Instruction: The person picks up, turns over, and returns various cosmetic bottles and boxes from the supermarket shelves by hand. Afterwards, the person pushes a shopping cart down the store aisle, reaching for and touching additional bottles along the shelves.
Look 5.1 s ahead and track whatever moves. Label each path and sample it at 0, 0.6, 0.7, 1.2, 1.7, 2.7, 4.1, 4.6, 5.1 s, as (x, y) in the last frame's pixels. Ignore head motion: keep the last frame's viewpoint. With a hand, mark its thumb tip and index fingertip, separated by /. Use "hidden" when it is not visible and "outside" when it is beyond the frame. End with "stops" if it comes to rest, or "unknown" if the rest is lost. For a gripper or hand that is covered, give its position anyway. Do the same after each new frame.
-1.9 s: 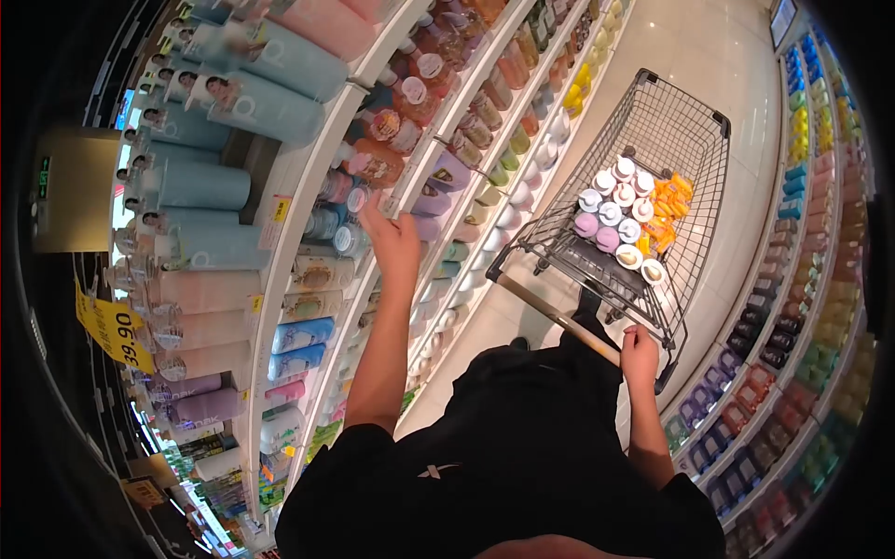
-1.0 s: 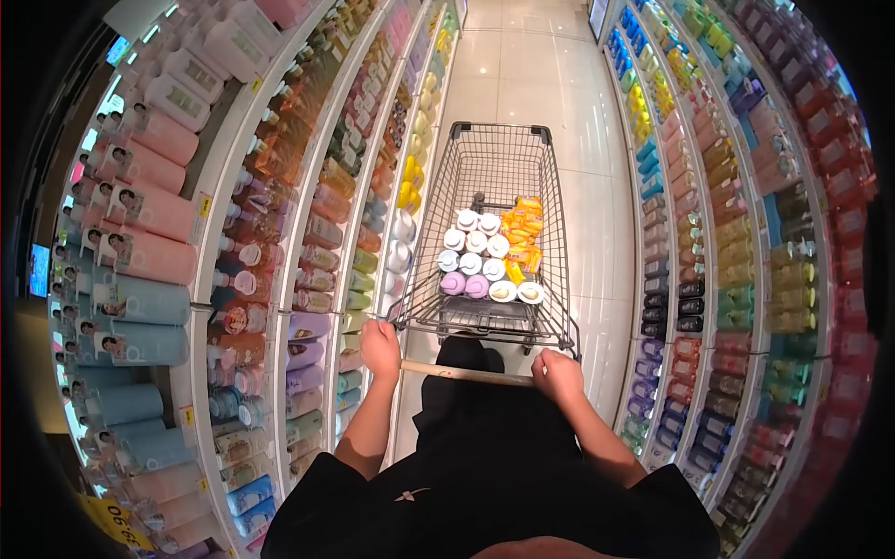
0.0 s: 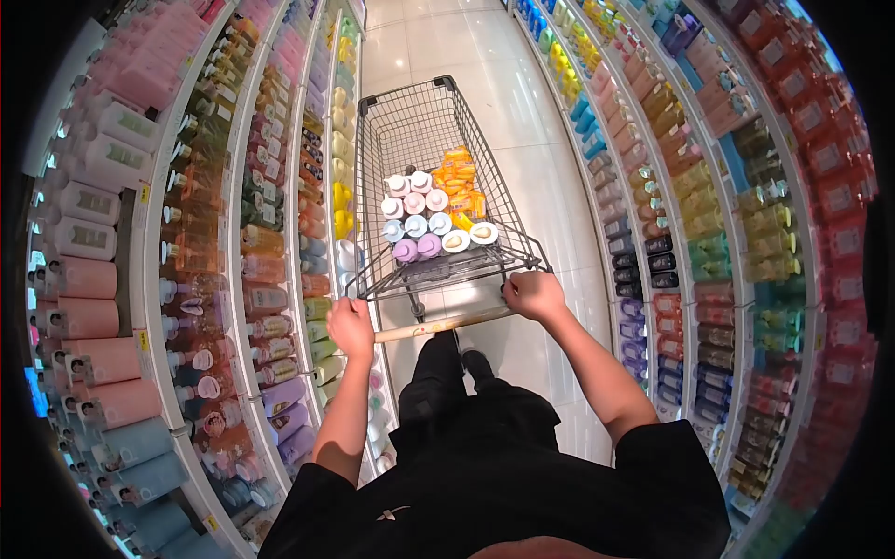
metal shopping cart: (431, 203) (398, 151) (394, 149) (390, 140) (390, 138) (396, 132) (414, 98) (411, 94) (401, 96)
left hand: (357, 302)/(355, 312) (344, 241)/(340, 252) (341, 236)/(337, 246) (340, 227)/(336, 237) (339, 227)/(335, 238) (342, 226)/(338, 235) (353, 180)/(349, 191) (352, 174)/(349, 185) (344, 170)/(340, 180)
right hand: (510, 285)/(516, 291) (487, 230)/(498, 240) (486, 226)/(497, 236) (480, 216)/(490, 225) (477, 215)/(489, 226) (482, 211)/(492, 222) (489, 158)/(498, 169) (488, 153)/(497, 163) (483, 154)/(492, 165)

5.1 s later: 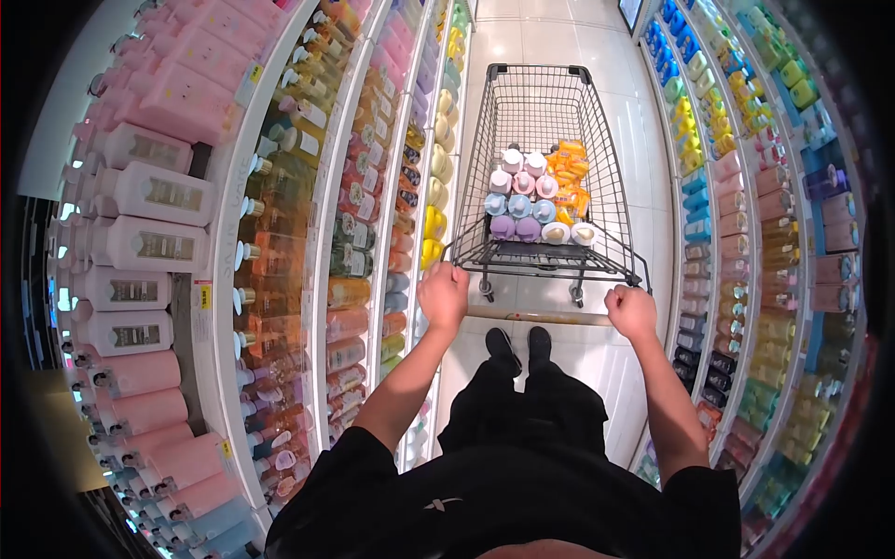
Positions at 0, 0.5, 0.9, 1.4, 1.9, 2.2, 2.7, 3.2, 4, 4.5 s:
metal shopping cart: (543, 189) (522, 184) (522, 184) (528, 179) (552, 143) (570, 119) (571, 97) (547, 57) (529, 4) outside
left hand: (459, 269)/(453, 280) (456, 266)/(451, 273) (456, 265)/(449, 273) (457, 262)/(453, 269) (478, 231)/(472, 242) (484, 209)/(477, 219) (485, 177)/(481, 186) (478, 118)/(473, 127) (505, 50)/(500, 57) (534, 38)/(529, 45)
right hand: (613, 293)/(617, 305) (609, 286)/(614, 296) (609, 288)/(615, 298) (611, 286)/(615, 296) (628, 250)/(632, 262) (629, 226)/(633, 237) (631, 187)/(636, 201) (615, 131)/(622, 145) (605, 51)/(612, 62) (616, 25)/(621, 32)

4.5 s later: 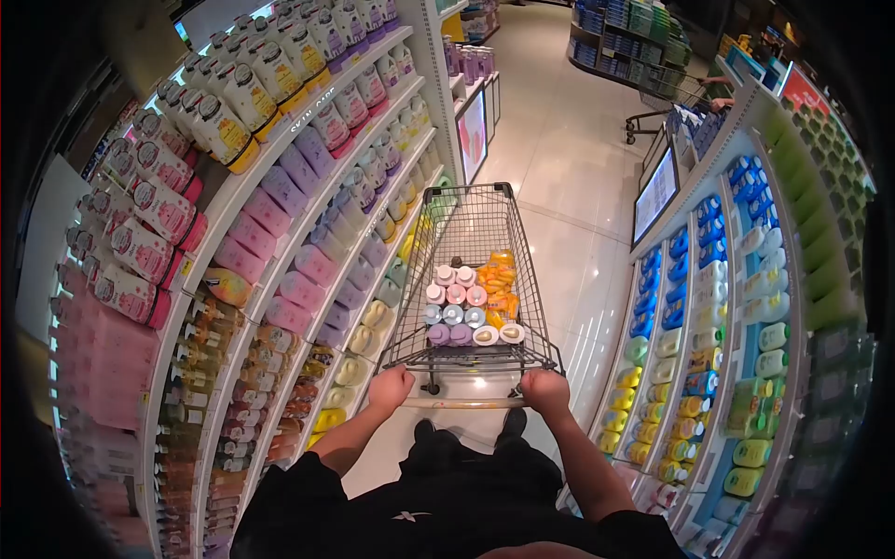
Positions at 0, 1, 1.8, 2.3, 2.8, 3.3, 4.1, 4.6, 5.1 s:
metal shopping cart: (471, 286) (476, 243) (490, 277) (472, 327) (425, 383) (384, 415) (315, 470) (297, 517) (285, 536)
left hand: (409, 373)/(402, 377) (473, 349)/(471, 355) (563, 367)/(565, 376) (576, 380)/(584, 385) (542, 386)/(551, 390) (494, 406)/(504, 409) (406, 473)/(417, 471) (367, 514)/(376, 514) (345, 539)/(353, 539)
right hand: (527, 375)/(531, 382) (571, 290)/(580, 298) (598, 267)/(607, 265) (570, 269)/(577, 264) (492, 283)/(500, 274) (422, 314)/(428, 304) (330, 390)/(333, 384) (293, 439)/(296, 431) (276, 467)/(278, 459)

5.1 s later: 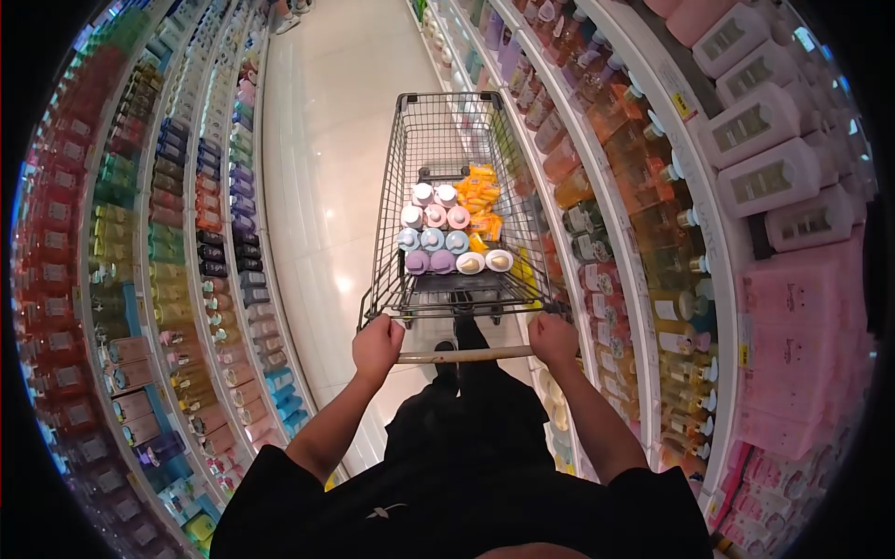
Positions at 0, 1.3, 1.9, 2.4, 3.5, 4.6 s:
metal shopping cart: (453, 217) (399, 71) (383, 30) (389, 7) outside outside
left hand: (396, 323)/(388, 333) (338, 135)/(332, 144) (333, 76)/(327, 83) (330, 47)/(325, 53) outside/(324, 4) outside
right hand: (536, 318)/(540, 327) (459, 140)/(465, 152) (438, 76)/(444, 85) (423, 42)/(426, 49) outside outside

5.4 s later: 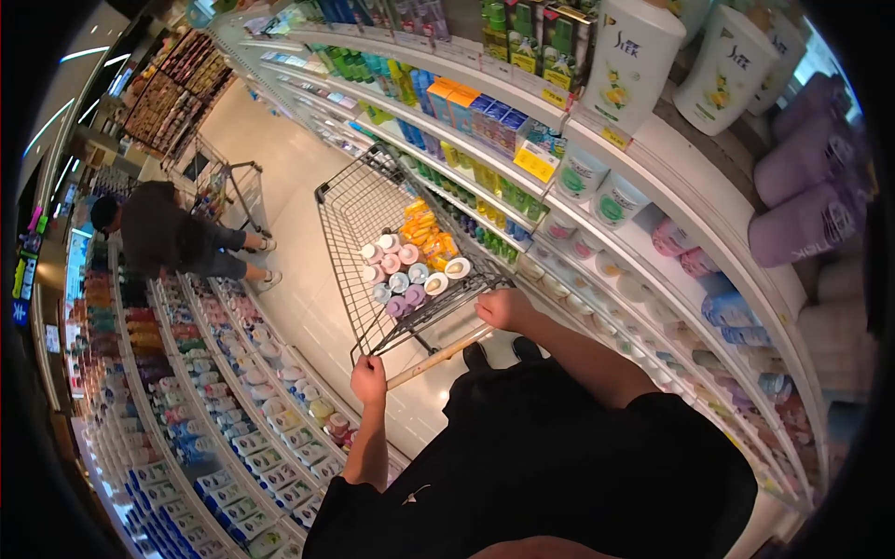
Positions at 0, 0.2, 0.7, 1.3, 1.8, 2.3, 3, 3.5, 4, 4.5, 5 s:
metal shopping cart: (403, 259) (399, 254) (380, 244) (378, 232) (377, 230) (389, 239) (394, 239) (388, 240) stops
white bottle with gold pump: (632, 63) (632, 63) (632, 63) (632, 63) (632, 63) (632, 63) (627, 61) (650, 59) (596, 268) (598, 319) (589, 313)
left hand: (373, 356)/(373, 365) (363, 348)/(362, 357) (414, 313)/(408, 322) (422, 298)/(417, 305) (419, 301)/(414, 308) (423, 308)/(420, 315) (426, 313)/(425, 317) (443, 343)/(445, 345) (494, 282)/(539, 285) (542, 323)/(560, 298) (521, 323)/(545, 295)
right hand: (479, 308)/(489, 310) (490, 303)/(500, 309) (624, 252)/(646, 244) (616, 193)/(651, 177) (624, 196)/(649, 179) (609, 193)/(650, 177) (634, 44)/(712, 33) (638, 40)/(693, 38) (604, 293)/(637, 243) (639, 345)/(636, 295) (602, 334)/(626, 283)

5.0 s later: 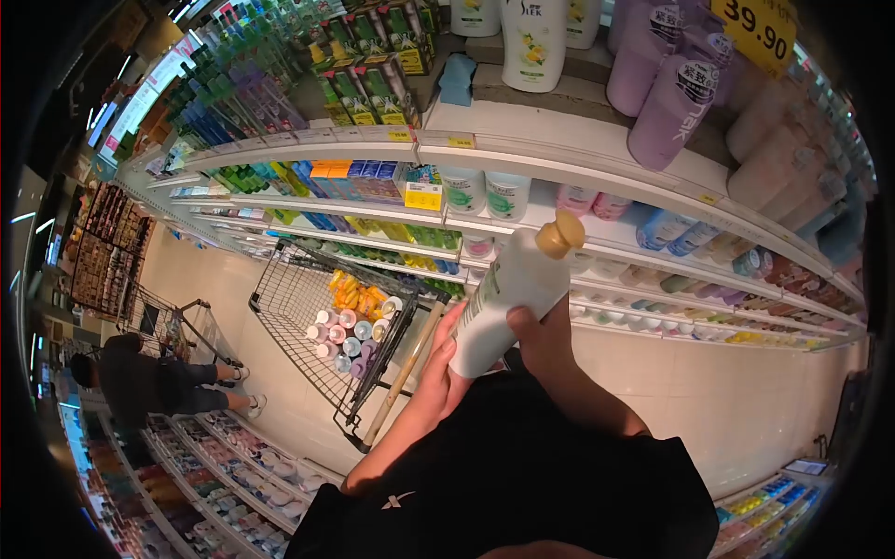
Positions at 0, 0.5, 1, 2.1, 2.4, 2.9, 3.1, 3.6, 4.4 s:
white bottle with gold pump: (509, 299) (440, 282) (456, 56) (444, 74) stops
left hand: (446, 335)/(464, 303) (382, 354)/(440, 337) (384, 390)/(404, 371) (422, 374)/(430, 365) (470, 374)/(481, 369) (575, 398)/(580, 393) (622, 416)/(623, 411) (651, 417)/(649, 409) (662, 324)/(663, 314)
right hand: (514, 307)/(525, 255) (421, 312)/(430, 239) (416, 53)/(468, 12) (501, 373)/(499, 366) (556, 383)/(556, 378) (591, 420)/(586, 413) (642, 400)/(639, 392) (733, 311)/(734, 299) (790, 133)/(805, 131)

